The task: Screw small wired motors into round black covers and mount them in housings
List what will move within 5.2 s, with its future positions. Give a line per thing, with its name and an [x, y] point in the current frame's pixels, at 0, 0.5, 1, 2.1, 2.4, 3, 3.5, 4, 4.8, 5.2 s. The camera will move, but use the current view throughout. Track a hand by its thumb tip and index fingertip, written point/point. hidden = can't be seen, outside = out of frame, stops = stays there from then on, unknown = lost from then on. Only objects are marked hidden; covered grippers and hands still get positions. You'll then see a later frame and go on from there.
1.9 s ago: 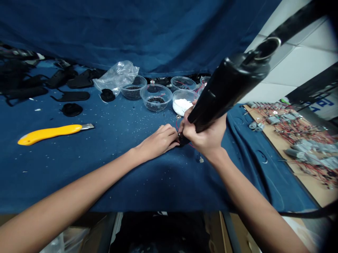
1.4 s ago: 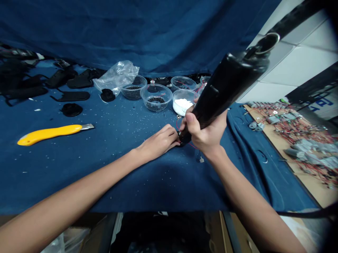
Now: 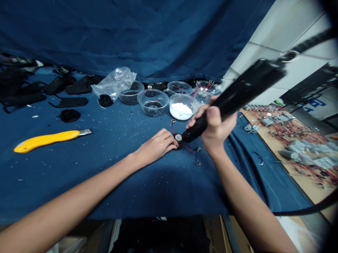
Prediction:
black electric screwdriver: [235, 96] [208, 126] stops
round black cover with wired motor: [178, 141] [179, 141] [178, 140] [175, 140] [177, 140] [172, 147] stops
oblong black plastic housing: [72, 103] [72, 103] [72, 103] [78, 101] [71, 96] [145, 154] [160, 147] stops
left hand: [178, 148]/[177, 145] [175, 144]/[175, 144] [175, 145]/[176, 145] [91, 109]/[87, 96] [88, 103]/[82, 92] [136, 167]/[135, 159] [157, 158]/[165, 151] [157, 154]/[166, 148] stops
right hand: [211, 105]/[212, 99] [201, 126]/[204, 124] [179, 139]/[178, 137] [175, 140]/[177, 137] [175, 141]/[179, 137] [175, 149]/[172, 137] [174, 149]/[171, 137] [174, 148]/[171, 137] [174, 148]/[171, 137] [170, 159]/[167, 140]

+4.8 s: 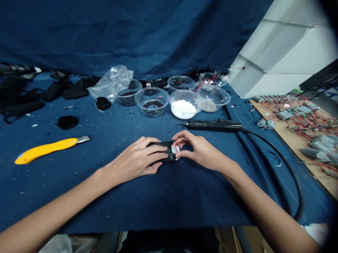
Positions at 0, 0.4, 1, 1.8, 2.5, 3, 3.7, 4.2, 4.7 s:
black electric screwdriver: [213, 125] [213, 125] [213, 125] [223, 124] [253, 117] [246, 122] [235, 120] [215, 125] [213, 126]
round black cover with wired motor: [176, 151] [176, 151] [173, 154] [154, 152] [157, 154] stops
oblong black plastic housing: [161, 152] [161, 152] [152, 166] [172, 150] [177, 153] stops
left hand: [159, 162]/[168, 156] [158, 162]/[168, 157] [171, 154]/[175, 150] [163, 167]/[161, 142] [163, 157]/[163, 130] [130, 97]/[132, 97] [134, 81]/[134, 82] [169, 127]/[168, 131] [174, 133]/[171, 134]
right hand: [176, 154]/[173, 141] [172, 166]/[169, 144] [208, 126]/[202, 127] [226, 120]/[221, 124] [273, 104]/[271, 108] [258, 113]/[249, 114] [251, 109]/[241, 116] [230, 116]/[222, 120] [227, 117]/[219, 122]

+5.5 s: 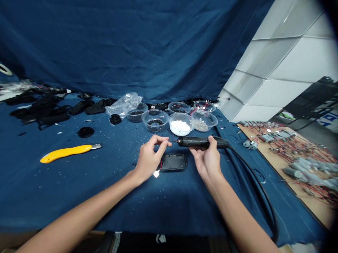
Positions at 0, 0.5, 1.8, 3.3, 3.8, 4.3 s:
black electric screwdriver: [203, 142] [210, 142] [226, 141] [185, 121] [182, 117] [181, 122]
round black cover with wired motor: [158, 164] [158, 164] [167, 159] stops
oblong black plastic housing: [173, 162] [173, 162] [183, 162] [180, 162] [181, 161] [184, 160]
left hand: [168, 141]/[168, 141] [169, 142]/[168, 143] [173, 169]/[176, 151] [174, 170]/[175, 151] [173, 170]/[172, 153] [174, 171]/[171, 155]
right hand: [210, 136]/[205, 138] [216, 135]/[212, 137] [216, 136]/[222, 137] [166, 129]/[175, 123] [166, 128]/[175, 118] [171, 133]/[175, 118]

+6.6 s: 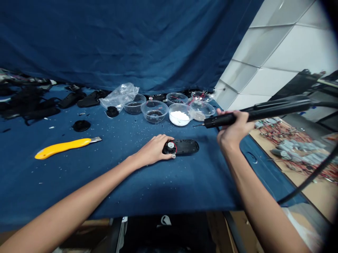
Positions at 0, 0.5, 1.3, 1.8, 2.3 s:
black electric screwdriver: hidden [217, 106] [195, 105] [231, 100] [207, 132]

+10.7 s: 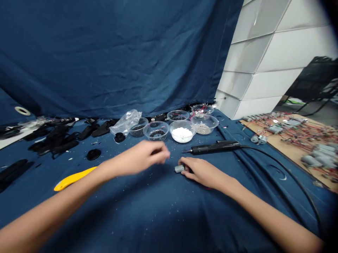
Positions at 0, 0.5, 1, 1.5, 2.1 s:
small grey motor with red wires: [180, 169] [193, 168] [194, 165] [166, 167] [167, 167]
left hand: [170, 151]/[167, 152] [182, 138]/[182, 136] [169, 158]/[169, 159] [117, 161]/[119, 155] [83, 182]/[83, 177]
right hand: [184, 173]/[183, 170] [197, 168]/[192, 165] [198, 168]/[194, 161] [170, 169]/[161, 167] [167, 168]/[165, 170]

